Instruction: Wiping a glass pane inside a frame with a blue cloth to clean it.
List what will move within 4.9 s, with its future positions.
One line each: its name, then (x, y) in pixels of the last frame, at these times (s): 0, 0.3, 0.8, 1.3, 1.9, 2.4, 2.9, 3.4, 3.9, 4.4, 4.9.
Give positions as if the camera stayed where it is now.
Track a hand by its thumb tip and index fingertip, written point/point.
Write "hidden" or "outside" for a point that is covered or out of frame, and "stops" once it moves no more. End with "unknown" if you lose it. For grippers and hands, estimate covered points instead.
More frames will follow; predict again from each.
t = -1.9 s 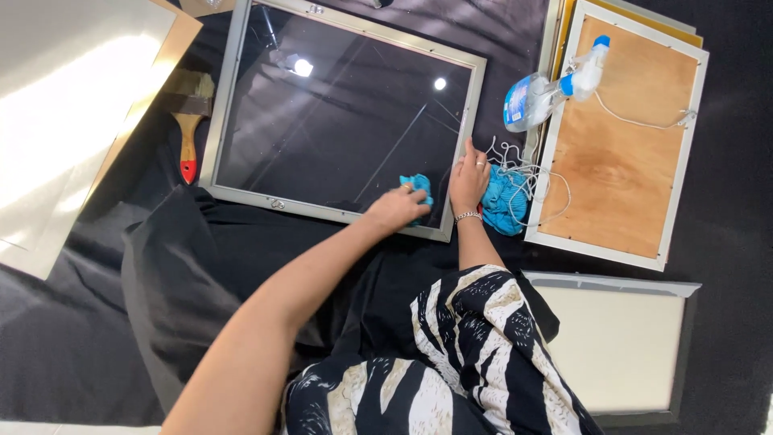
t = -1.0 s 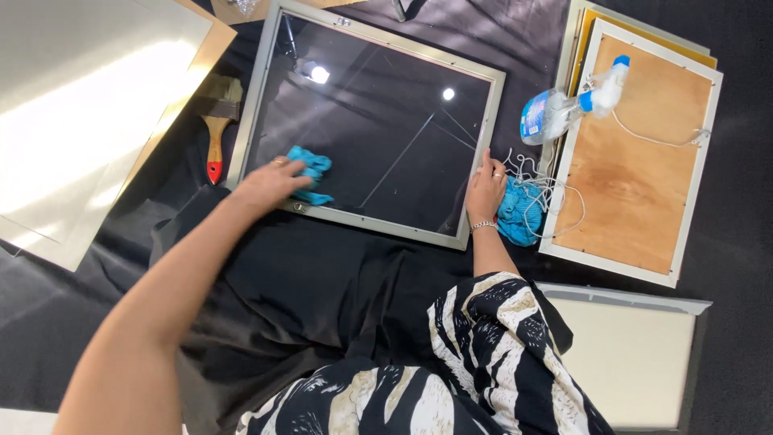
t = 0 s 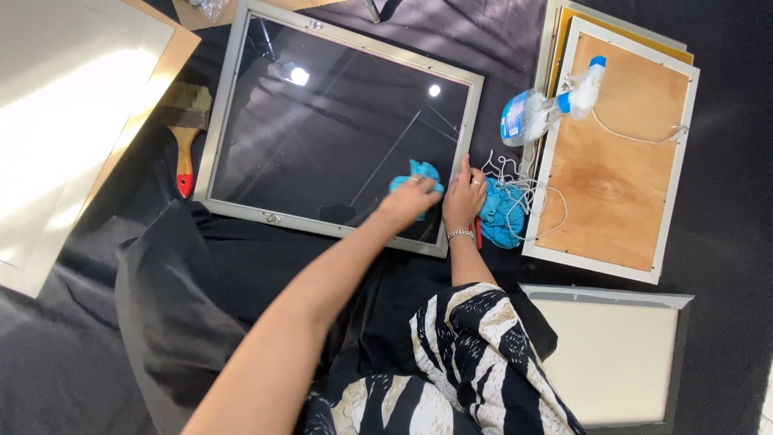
blue wiping cloth: (418, 184) (413, 181) (242, 120) (430, 160) (289, 100) (347, 104) (440, 127) (256, 57) (423, 88) (401, 79) (258, 30)
left hand: (429, 196)/(434, 198) (409, 193)/(419, 192) (238, 136)/(246, 129) (432, 167)/(437, 162) (280, 106)/(286, 100) (347, 123)/(355, 111) (437, 134)/(444, 128) (249, 68)/(253, 57) (432, 119)/(431, 97) (392, 93)/(403, 88) (255, 48)/(250, 26)

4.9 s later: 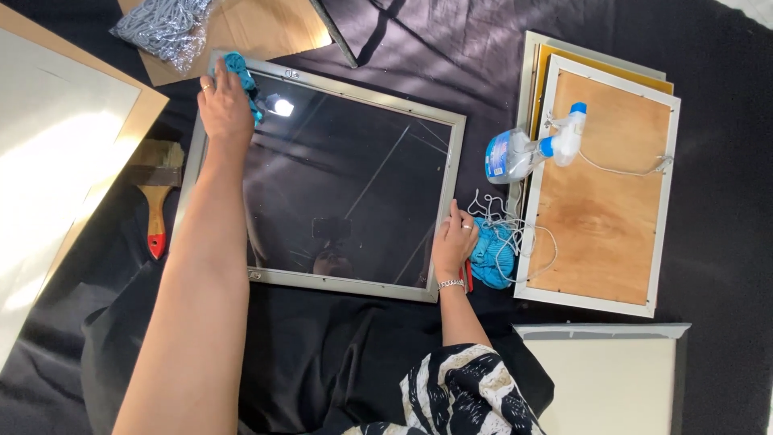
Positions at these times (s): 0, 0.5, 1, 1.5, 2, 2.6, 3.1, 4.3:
blue wiping cloth: (238, 80) (334, 107) (446, 142) (276, 121) (301, 198) (288, 210) (228, 212) (262, 236)
left hand: (236, 97)/(230, 76) (344, 123)/(338, 109) (447, 158)/(454, 144) (276, 139)/(282, 126) (305, 221)/(310, 201) (275, 225)/(284, 212) (230, 232)/(231, 208) (254, 237)/(269, 237)
right hand: (448, 221)/(453, 201) (451, 216)/(453, 207) (453, 218)/(454, 201) (452, 221)/(453, 202) (449, 222)/(450, 207) (442, 216)/(449, 200) (447, 243)/(449, 225) (444, 251)/(447, 239)

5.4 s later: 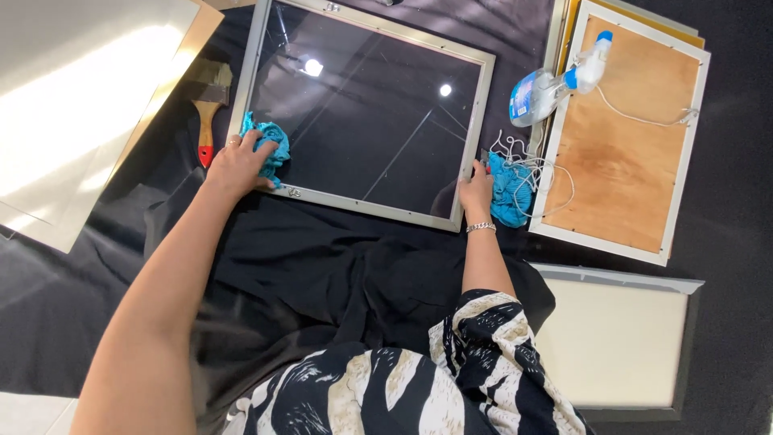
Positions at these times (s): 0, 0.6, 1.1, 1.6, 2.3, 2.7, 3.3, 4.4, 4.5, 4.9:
blue wiping cloth: (267, 146) (284, 157) (433, 190) (368, 173) (367, 140) (446, 156) (269, 91) (269, 63) (270, 61) (423, 86)
left hand: (269, 186)/(272, 145) (274, 172)/(291, 159) (432, 198)/(444, 197) (351, 181)/(372, 182) (365, 154)/(376, 145) (442, 163)/(449, 164) (271, 105)/(274, 92) (266, 85)/(267, 66) (271, 74)/(274, 59) (426, 105)/(432, 93)
right hand: (468, 178)/(475, 161) (462, 176)/(475, 161) (468, 174)/(476, 162) (468, 176)/(476, 166) (460, 172)/(472, 159) (465, 172)/(481, 151) (461, 175)/(473, 153) (460, 175)/(471, 146) stops

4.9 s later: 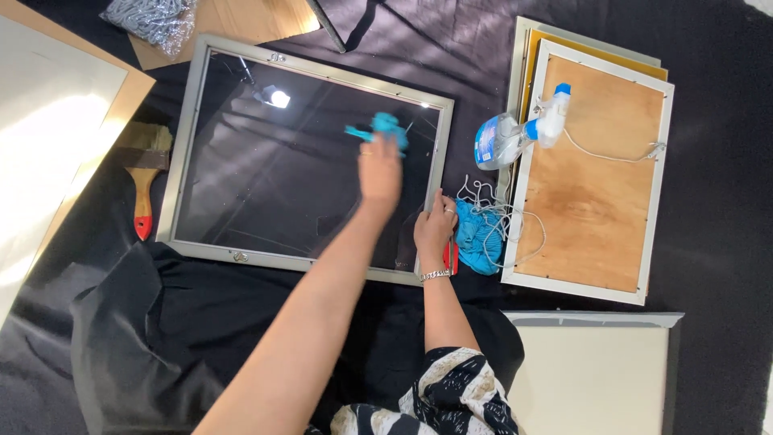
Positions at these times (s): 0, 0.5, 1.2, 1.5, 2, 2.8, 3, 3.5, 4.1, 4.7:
blue wiping cloth: (384, 132) (338, 119) (230, 71) (294, 90) (349, 100) (287, 91) (265, 83) (322, 96) (399, 114) (425, 134)
left hand: (388, 151)/(394, 138) (334, 136)/(342, 124) (234, 91)/(234, 74) (307, 104)/(299, 87) (363, 114)/(353, 95) (287, 98)/(296, 79) (264, 81)/(269, 69) (328, 100)/(328, 89) (408, 118)/(407, 103) (420, 146)/(452, 128)

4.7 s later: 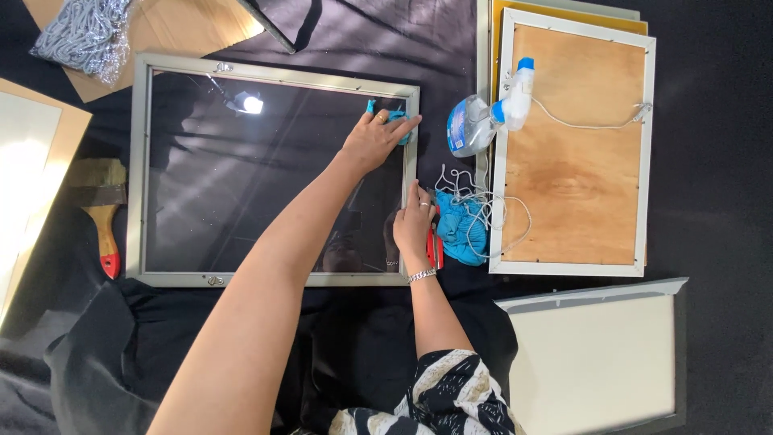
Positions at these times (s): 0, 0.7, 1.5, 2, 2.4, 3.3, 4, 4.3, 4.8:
blue wiping cloth: (390, 124) (380, 197) (353, 255) (285, 254) (208, 251) (160, 185) (172, 73) (180, 72) (215, 96)
left hand: (387, 137)/(418, 115) (377, 210)/(406, 186) (354, 274)/(359, 271) (285, 274)/(282, 271) (206, 265)/(212, 269) (171, 200)/(172, 172) (167, 72)/(166, 61) (184, 88)/(171, 69) (224, 91)/(215, 76)

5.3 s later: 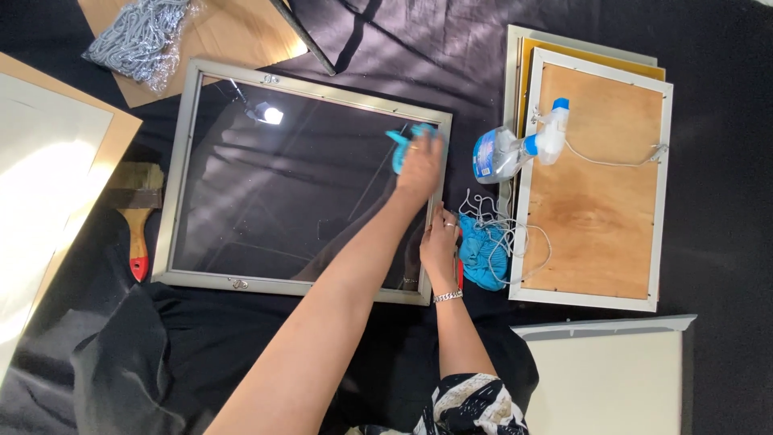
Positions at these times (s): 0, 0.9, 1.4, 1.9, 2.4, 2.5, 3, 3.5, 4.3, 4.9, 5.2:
blue wiping cloth: (414, 145) (224, 148) (420, 194) (208, 172) (279, 193) (338, 197) (339, 209) (220, 209) (395, 258) (401, 244) (318, 231)
left hand: (430, 159)/(439, 133) (241, 161)/(241, 142) (426, 210)/(436, 198) (210, 191)/(214, 173) (296, 210)/(292, 189) (350, 221)/(351, 195) (336, 226)/(348, 216) (237, 220)/(235, 203) (285, 248)/(285, 222) (204, 281)/(157, 213) (200, 291)/(165, 218)
right hand: (431, 227)/(438, 202) (425, 229)/(435, 200) (430, 233)/(437, 205) (429, 235)/(440, 207) (430, 235)/(440, 209) (430, 235)/(440, 209) (430, 235)/(441, 209) (430, 234)/(442, 211) (405, 241)/(406, 227) (384, 249)/(399, 230) (295, 249)/(297, 216)

